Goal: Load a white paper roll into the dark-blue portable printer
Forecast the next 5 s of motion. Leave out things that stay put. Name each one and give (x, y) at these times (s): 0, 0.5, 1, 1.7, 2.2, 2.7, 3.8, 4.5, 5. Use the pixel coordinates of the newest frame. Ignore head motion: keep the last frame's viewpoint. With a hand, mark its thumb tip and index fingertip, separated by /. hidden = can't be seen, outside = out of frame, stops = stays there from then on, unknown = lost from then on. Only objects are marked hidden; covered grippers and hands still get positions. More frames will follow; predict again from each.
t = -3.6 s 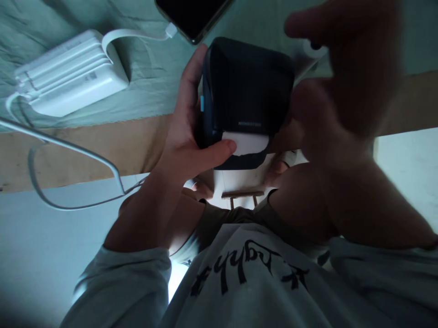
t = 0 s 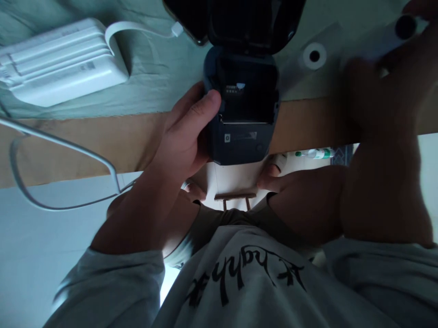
dark-blue portable printer: (242, 108) (244, 111) (241, 109) (244, 108) (245, 110) (248, 119) (249, 113) (248, 105) (245, 105)
white paper roll with narrow core: (305, 64) (312, 64) (295, 76) (305, 76) (309, 76) hidden hidden hidden hidden
left hand: (217, 82)/(235, 79) (217, 87)/(236, 85) (219, 87)/(237, 90) (220, 87)/(243, 89) (221, 90)/(238, 82) (239, 110)/(241, 93) (238, 145)/(221, 57) (208, 74)/(244, 72) unknown
right hand: (350, 75)/(400, 15) (289, 87)/(304, 44) (293, 103)/(295, 55) (296, 103)/(304, 42) (293, 104)/(305, 45) (266, 114)/(268, 76) (328, 77)/(318, 14) (271, 120)/(272, 57) (266, 144)/(272, 56)

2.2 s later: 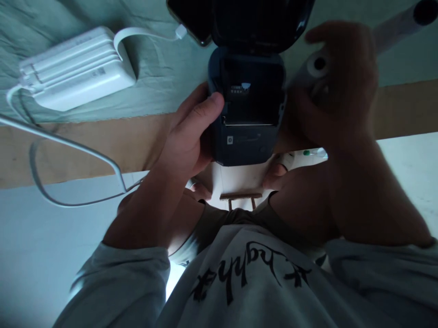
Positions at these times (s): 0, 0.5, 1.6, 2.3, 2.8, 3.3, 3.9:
dark-blue portable printer: (247, 108) (250, 116) (251, 111) (250, 103) (247, 103) (250, 105) (248, 124)
white paper roll with narrow core: (311, 71) hidden hidden hidden hidden (263, 98) (262, 116)
left hand: (222, 89)/(239, 81) (241, 108)/(243, 91) (241, 142)/(223, 57) (209, 74)/(246, 70) unknown
right hand: (297, 100)/(309, 40) (268, 111)/(270, 73) (331, 71)/(320, 7) (274, 117)/(273, 54) (269, 142)/(273, 52) unknown

